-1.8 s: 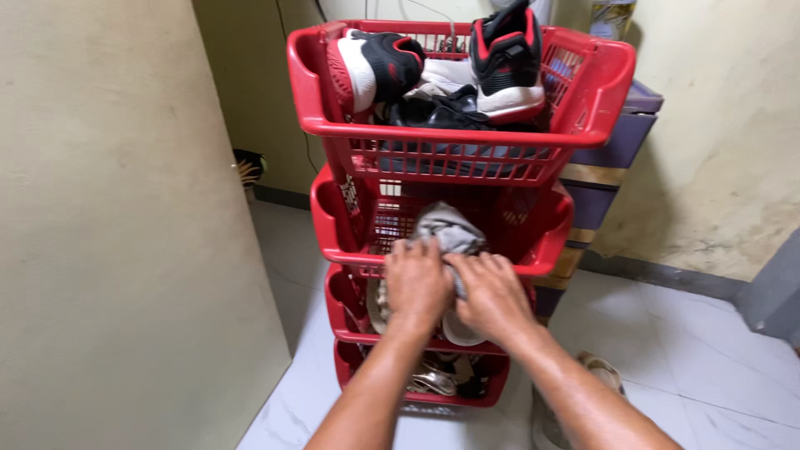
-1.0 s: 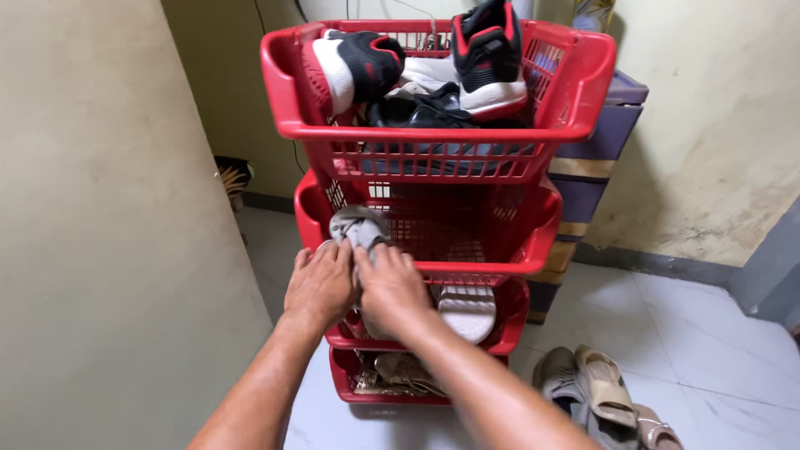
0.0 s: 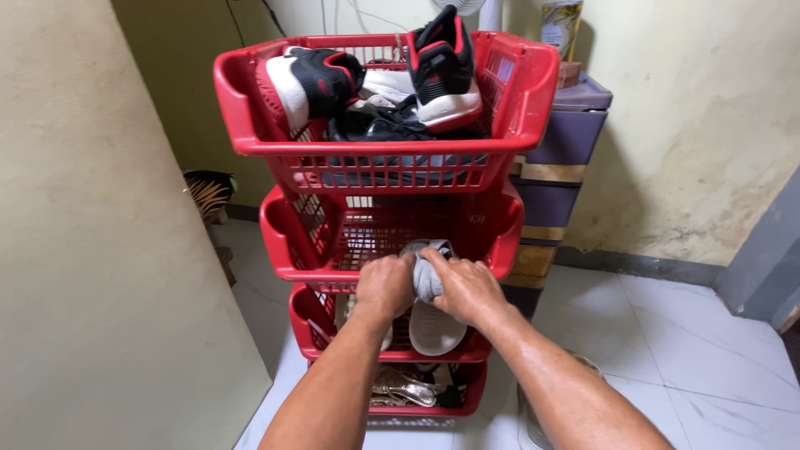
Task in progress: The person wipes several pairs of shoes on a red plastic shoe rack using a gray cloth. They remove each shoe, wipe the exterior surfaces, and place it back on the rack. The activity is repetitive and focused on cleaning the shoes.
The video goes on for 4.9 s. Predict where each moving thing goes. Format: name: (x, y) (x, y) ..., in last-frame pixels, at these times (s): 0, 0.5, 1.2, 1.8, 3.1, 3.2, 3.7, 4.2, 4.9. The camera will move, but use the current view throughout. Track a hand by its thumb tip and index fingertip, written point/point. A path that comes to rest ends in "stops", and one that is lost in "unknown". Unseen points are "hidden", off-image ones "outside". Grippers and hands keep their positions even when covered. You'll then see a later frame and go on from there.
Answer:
gray cloth: (429, 269) (433, 274) (439, 272) (437, 273) (390, 197) (324, 203) (476, 202) (403, 145) (268, 222)
left hand: (407, 280)/(409, 264) (412, 287)/(416, 277) (420, 294)/(420, 273) (419, 297)/(415, 278) (365, 241)/(358, 184) (305, 244)/(282, 193) (477, 246)/(460, 234) (358, 187)/(369, 135) (248, 234)/(245, 213)
right hand: (439, 303)/(425, 250) (447, 302)/(431, 255) (444, 305)/(433, 256) (439, 307)/(432, 254) (411, 249)/(398, 181) (349, 240)/(317, 184) (509, 241)/(497, 187) (404, 214)/(401, 136) (258, 260)/(257, 216)

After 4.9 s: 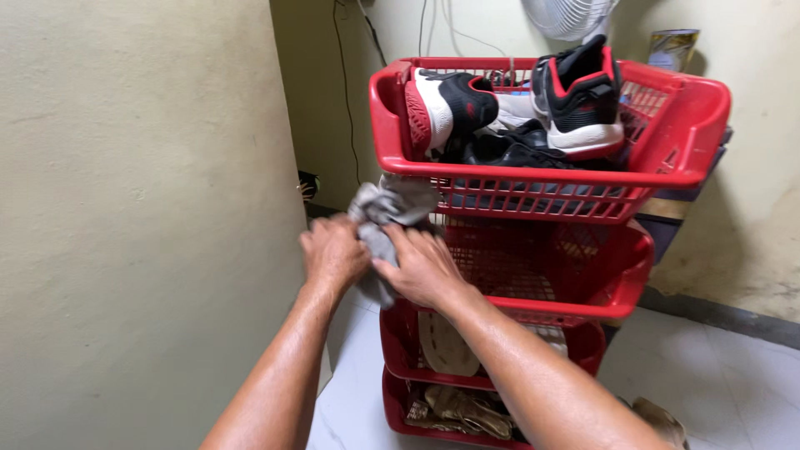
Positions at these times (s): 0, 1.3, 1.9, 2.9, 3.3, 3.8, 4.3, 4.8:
gray cloth: (385, 228) (377, 225) (460, 281) (386, 237) (386, 251) (386, 247) (391, 243) (392, 257)
left hand: (361, 236)/(359, 217) (405, 237)/(381, 213) (448, 303)/(449, 271) (329, 185)/(355, 191) (393, 223)/(378, 227) (390, 225)/(372, 218) (382, 235)/(382, 215) (388, 223)/(376, 237)
right hand: (380, 263)/(383, 221) (406, 292)/(411, 249) (461, 274)/(461, 267) (412, 247)/(424, 211) (375, 279)/(391, 245) (384, 288)/(392, 243) (386, 287)/(393, 238) (392, 288)/(404, 250)

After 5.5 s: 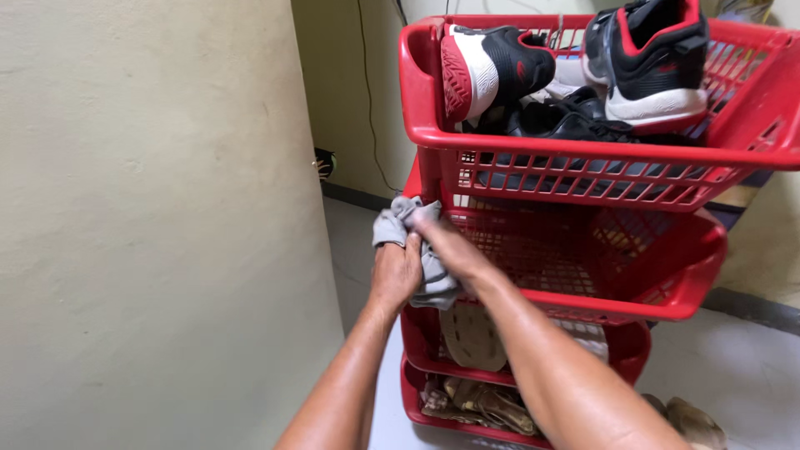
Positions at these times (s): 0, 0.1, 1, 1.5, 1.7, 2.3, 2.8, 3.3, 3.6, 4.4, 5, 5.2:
gray cloth: (420, 246) (424, 252) (543, 290) (684, 244) (662, 271) (655, 264) (688, 308) (652, 289) (684, 287) (653, 287) (565, 250) (514, 266)
left hand: (412, 225)/(400, 219) (411, 230)/(402, 228) (550, 329)/(527, 306) (668, 310)/(647, 282) (676, 325)/(643, 299) (673, 305)/(626, 299) (672, 340)/(638, 314) (660, 337)/(630, 316) (659, 337)/(631, 317) (666, 339)/(633, 316) (548, 259)/(521, 249) (524, 271)/(481, 271)
right hand: (421, 216)/(406, 216) (434, 212)/(418, 226) (565, 317)/(574, 279) (696, 260)/(718, 236) (655, 267)/(657, 253) (660, 260)/(674, 237) (735, 268)/(734, 269) (669, 256)/(671, 230) (709, 228)/(695, 223) (671, 300)/(676, 259) (578, 253)/(608, 232) (537, 276)/(538, 271)

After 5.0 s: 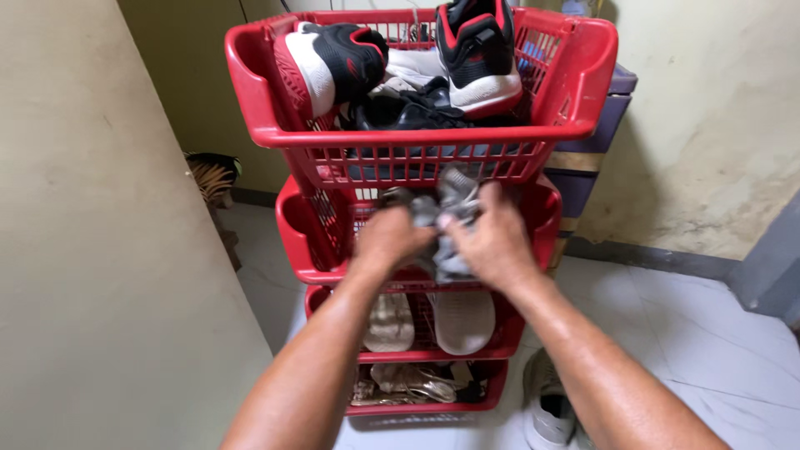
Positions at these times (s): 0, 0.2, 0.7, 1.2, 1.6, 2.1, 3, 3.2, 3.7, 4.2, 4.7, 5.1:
gray cloth: (444, 222) (407, 245) (415, 243) (397, 254) (408, 253) (439, 247) (428, 257) (470, 234) (464, 249) (494, 225) (468, 245) (402, 240)
left hand: (431, 233)/(412, 227) (412, 248)/(380, 254) (411, 292)/(383, 278) (399, 278)/(381, 259) (399, 281)/(382, 276) (398, 284)/(379, 279) (390, 281)/(378, 278) (390, 282)/(380, 280) (389, 280)/(380, 280) (392, 281)/(382, 279) stops
right hand: (450, 223)/(476, 200) (427, 251)/(432, 246) (437, 260)/(454, 257) (426, 267)/(418, 259) (445, 269)/(433, 259) (472, 238)/(470, 230) (466, 254)/(468, 254) (501, 230)/(500, 230) (487, 259)/(470, 244) (524, 237)/(519, 216) (480, 267)/(491, 262) (415, 245)/(430, 247)

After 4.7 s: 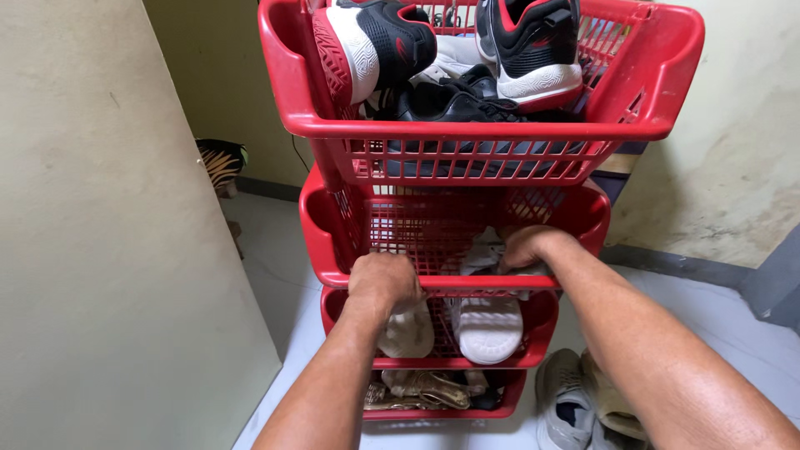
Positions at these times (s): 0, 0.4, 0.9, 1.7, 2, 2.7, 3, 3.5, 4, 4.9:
gray cloth: (489, 252) (419, 244) (404, 246) (416, 242) (422, 252) (356, 229) (366, 224) (355, 225) (376, 242) (407, 249)
left hand: (419, 290)/(399, 285) (417, 294)/(398, 286) (421, 294)/(398, 286) (393, 247)/(385, 228) (411, 267)/(409, 256) (306, 184)/(300, 185) (356, 234)/(347, 207) (347, 255)/(338, 224) (376, 265)/(378, 247) (399, 245)/(392, 237)
right hand: (501, 275)/(510, 269) (433, 250)/(446, 252) (454, 261)/(482, 286) (449, 309)/(464, 290) (456, 297)/(463, 286) (447, 297)/(453, 286) (451, 294)/(453, 285) (457, 291)/(452, 284) stops

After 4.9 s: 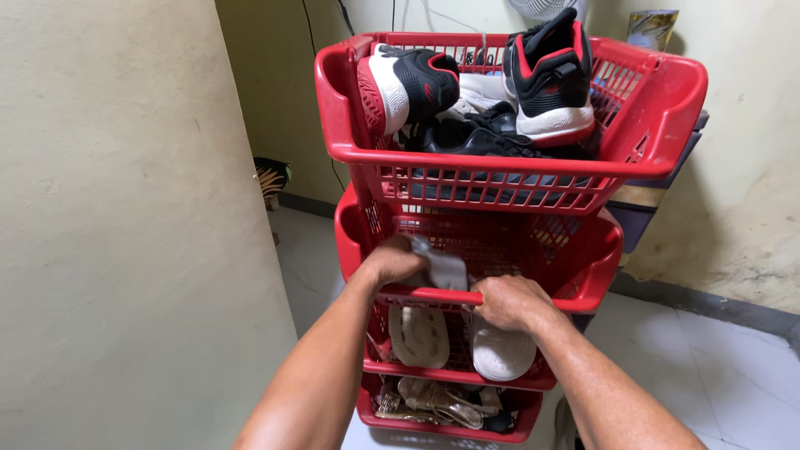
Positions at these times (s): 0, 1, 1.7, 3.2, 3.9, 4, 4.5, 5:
gray cloth: (432, 264) (425, 271) (436, 271) (361, 250) (499, 267) (519, 271) (442, 171) (606, 182)
left hand: (425, 259)/(419, 252) (413, 277)/(411, 271) (424, 266)/(421, 270) (355, 283)/(321, 261) (509, 279)/(499, 273) (521, 296)/(500, 271) (429, 194)/(405, 110) (596, 206)/(588, 135)
right hand: (479, 308)/(471, 301) (499, 307)/(472, 305) (495, 309)/(478, 309) (485, 304)/(472, 307) (514, 261)/(512, 248) (530, 263)/(532, 246) (462, 193)/(467, 139) (643, 219)/(655, 170)

